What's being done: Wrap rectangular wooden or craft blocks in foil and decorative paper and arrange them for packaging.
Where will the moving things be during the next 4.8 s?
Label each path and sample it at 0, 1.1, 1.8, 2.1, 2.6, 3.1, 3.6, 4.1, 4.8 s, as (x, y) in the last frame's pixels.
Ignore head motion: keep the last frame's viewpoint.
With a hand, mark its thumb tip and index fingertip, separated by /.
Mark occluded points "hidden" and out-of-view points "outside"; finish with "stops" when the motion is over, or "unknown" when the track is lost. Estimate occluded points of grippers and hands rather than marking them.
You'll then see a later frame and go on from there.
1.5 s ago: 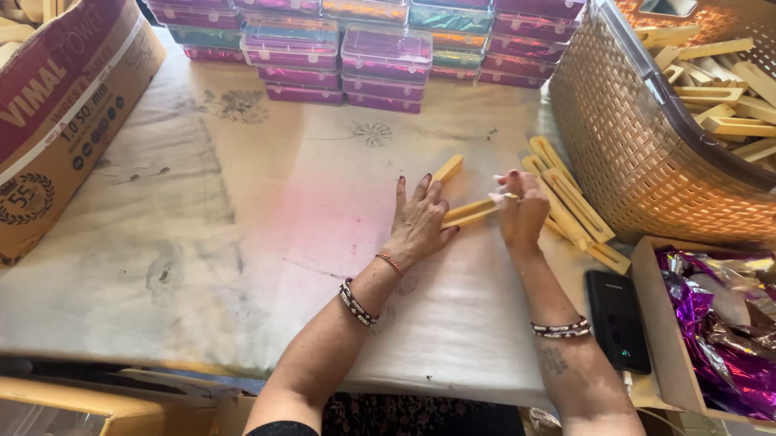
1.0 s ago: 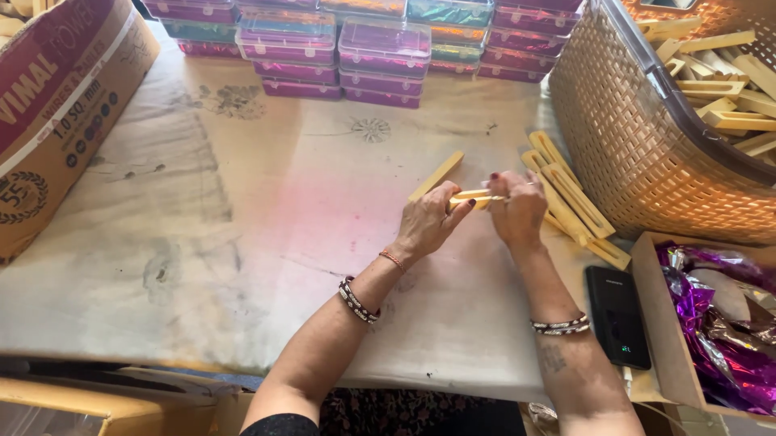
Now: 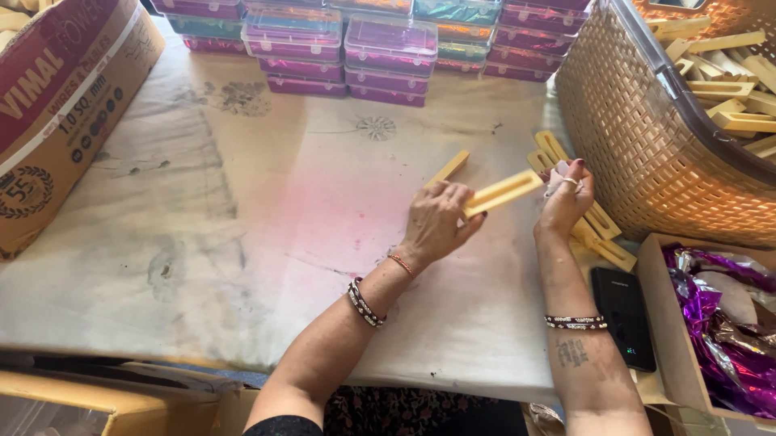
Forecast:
slotted wooden block: (501, 194) (459, 182) (453, 197) (455, 203) (445, 191) (441, 188) (438, 200) (443, 201) (450, 206)
slotted wooden block: (447, 171) (463, 171) (457, 213) (456, 212) (454, 182) (441, 183) (436, 186) (443, 188) (453, 194)
small pale pink cloth: (553, 184) hidden hidden hidden hidden hidden (480, 212) (487, 183) (512, 156)
left hand: (482, 215)/(467, 198) (452, 203)/(437, 172) (445, 208)/(445, 184) (445, 220)/(445, 195) (425, 197)/(432, 176) (434, 198)/(428, 160) (389, 154)/(399, 147) (432, 204)/(427, 170) (428, 209)/(435, 186)
right hand: (585, 160)/(565, 166) (480, 195)/(484, 178) (479, 191)/(472, 187) (475, 191)/(473, 190) (474, 189)/(478, 164) (457, 202)/(460, 178) (489, 171)/(488, 159) (477, 181)/(488, 160) (512, 170)/(509, 154)

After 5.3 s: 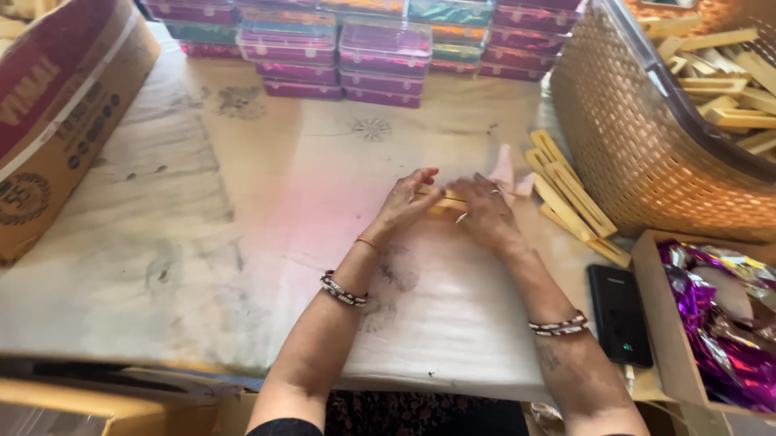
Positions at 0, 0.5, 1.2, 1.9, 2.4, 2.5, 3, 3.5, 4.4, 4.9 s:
slotted wooden block: (449, 207) (441, 196) (448, 201) (465, 201) (476, 206) stops
slotted wooden block: (450, 194) (445, 187) (452, 189) (470, 190) (481, 194) stops
silver and copper foil sheet: (742, 329) (742, 329) (742, 329) (742, 329) (742, 329) (742, 329) (714, 274) (690, 260) (652, 235) (559, 160)
smooth grey stone: (725, 291) (725, 291) (725, 291) (706, 275) (704, 275) (709, 276) (729, 278) (700, 265) (703, 268) (713, 271)
left hand: (442, 194)/(435, 171) (433, 208)/(435, 181) (419, 180)/(418, 165) (430, 187)/(432, 172) (666, 274)/(681, 262) (720, 317)/(733, 291) (696, 265)/(687, 252) (658, 243)/(657, 254) (616, 218)/(624, 224) (488, 144)/(500, 146)
right hand: (459, 202)/(464, 173) (448, 209)/(452, 181) (498, 232)/(504, 220) (722, 270)/(723, 259) (734, 272)/(741, 263) (745, 270)/(740, 263) (760, 263)/(736, 262) (699, 280)/(739, 256) stops

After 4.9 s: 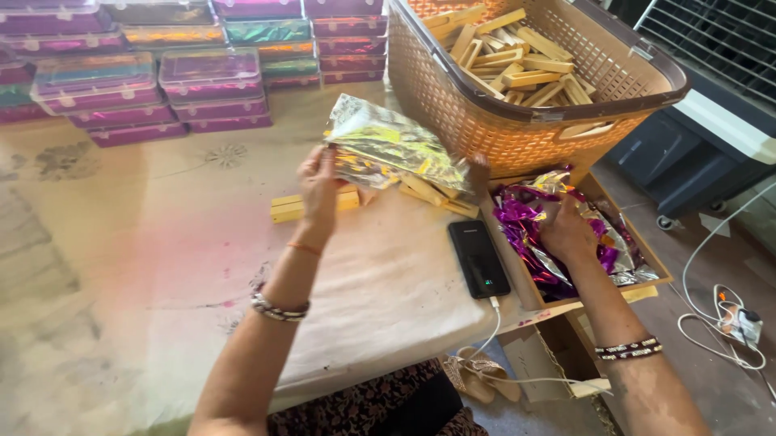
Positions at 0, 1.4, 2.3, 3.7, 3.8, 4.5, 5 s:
silver and copper foil sheet: (394, 148) (260, 163) (279, 181) (437, 235) (437, 232) (385, 222) (226, 198)
smooth grey stone: (549, 211) hidden hidden (556, 211) (558, 208) (542, 223) (533, 232)
left hand: (331, 147)/(343, 146) (225, 199)/(234, 198) (278, 226)/(277, 219) (524, 243)/(519, 245) (520, 242)/(516, 243) (468, 219)/(479, 191) (240, 212)/(241, 178)
right hand: (543, 224)/(565, 194) (528, 215)/(527, 203) (526, 222)/(532, 202) (562, 206)/(578, 204) (567, 205)/(576, 198) (548, 213)/(558, 203) (566, 200)/(572, 203)

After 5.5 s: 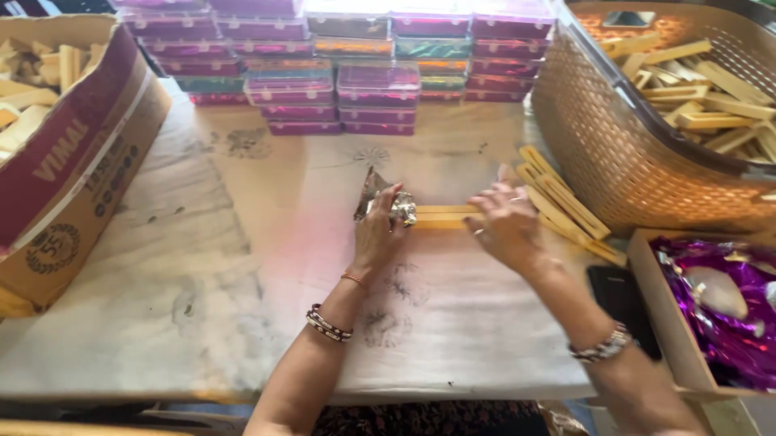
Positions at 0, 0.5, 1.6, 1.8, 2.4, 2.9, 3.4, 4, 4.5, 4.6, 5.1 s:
slotted wooden block: (444, 222) (476, 207) (508, 217) stops
slotted wooden block: (444, 210) (476, 190) (499, 194) stops
silver and copper foil sheet: (383, 201) (383, 194) (420, 187) (422, 191) (427, 192) (415, 200) (378, 172) (429, 186) (415, 207) stops
left hand: (397, 217)/(398, 182) (397, 214)/(386, 175) (416, 248)/(427, 222) (428, 254)/(424, 227) (399, 223)/(380, 203) (387, 205)/(373, 188) (373, 202)/(388, 186) (412, 235)/(425, 228) (461, 260)/(456, 243) (457, 252)/(455, 240) (401, 234)/(385, 213)
right hand: (469, 216)/(472, 203) (491, 200)/(495, 193) (433, 227)/(431, 201) (434, 234)/(429, 213) (434, 237)/(432, 212) (437, 235)/(434, 209) (432, 238)/(429, 211) (441, 221)/(437, 206) (446, 248)/(439, 211) (446, 253)/(435, 211) (442, 227)/(445, 203)

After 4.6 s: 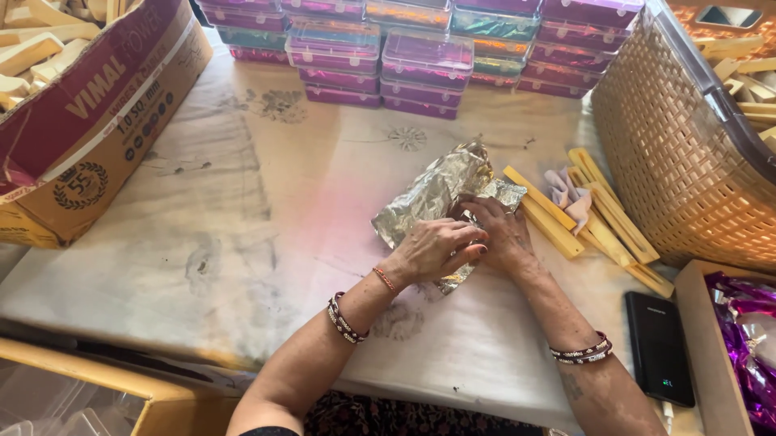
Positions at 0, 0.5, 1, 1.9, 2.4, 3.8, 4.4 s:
slotted wooden block: (549, 225) (549, 225) (549, 225) (514, 203) (515, 199) (457, 219) (449, 223)
slotted wooden block: (540, 197) (540, 197) (540, 197) (516, 183) (520, 184) (466, 193) (455, 201)
left hand: (482, 252)/(482, 238) (425, 224)/(411, 199) (438, 226)/(439, 210) (448, 239)/(452, 224) (446, 238)/(451, 222) (443, 232)/(428, 173) (443, 227)/(443, 207)
right hand: (470, 250)/(465, 204) (469, 223)/(477, 197) (451, 241)/(452, 220) (524, 193)/(535, 178) (514, 212)/(535, 184) (471, 217)/(480, 186) (461, 224)/(467, 192)

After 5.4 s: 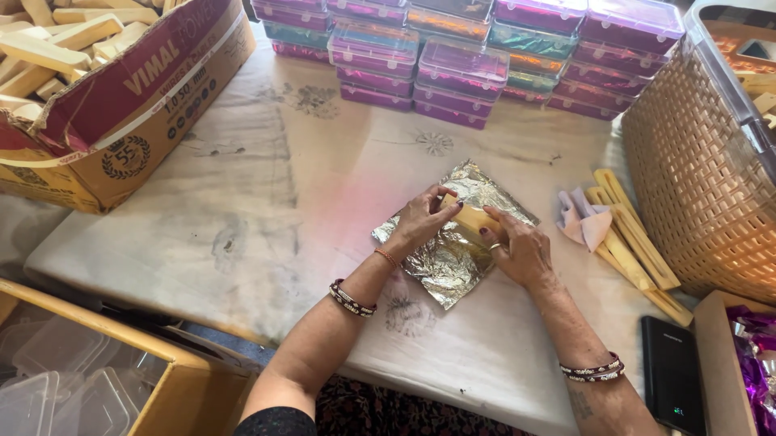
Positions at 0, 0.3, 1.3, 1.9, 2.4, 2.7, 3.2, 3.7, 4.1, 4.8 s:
slotted wooden block: (470, 223) (472, 224) (560, 194) (489, 195) (464, 220) (465, 224) (499, 192) (461, 226) (471, 232) hidden
slotted wooden block: (474, 213) (476, 216) (572, 184) (496, 186) (470, 211) (472, 211) (506, 184) (465, 214) (476, 221) hidden
silver and copper foil sheet: (455, 237) (456, 236) (465, 198) (467, 205) (472, 191) (472, 191) (469, 200) (468, 187) (465, 182) (471, 189)
left hand: (460, 204)/(453, 198) (460, 209)/(448, 185) (457, 234)/(456, 211) (475, 249)/(446, 169) (446, 190)/(439, 172) (454, 233)/(454, 183) (465, 247)/(455, 185) (440, 209)/(428, 170) (468, 218)/(466, 204) (452, 216)/(455, 206)
right hand: (484, 231)/(486, 207) (480, 238)/(487, 208) (544, 200)/(566, 193) (507, 223)/(521, 197) (482, 234)/(483, 207) (489, 231)/(489, 206) (523, 215)/(528, 192) (491, 233)/(483, 204) (486, 236)/(479, 211) (495, 229)/(499, 209)

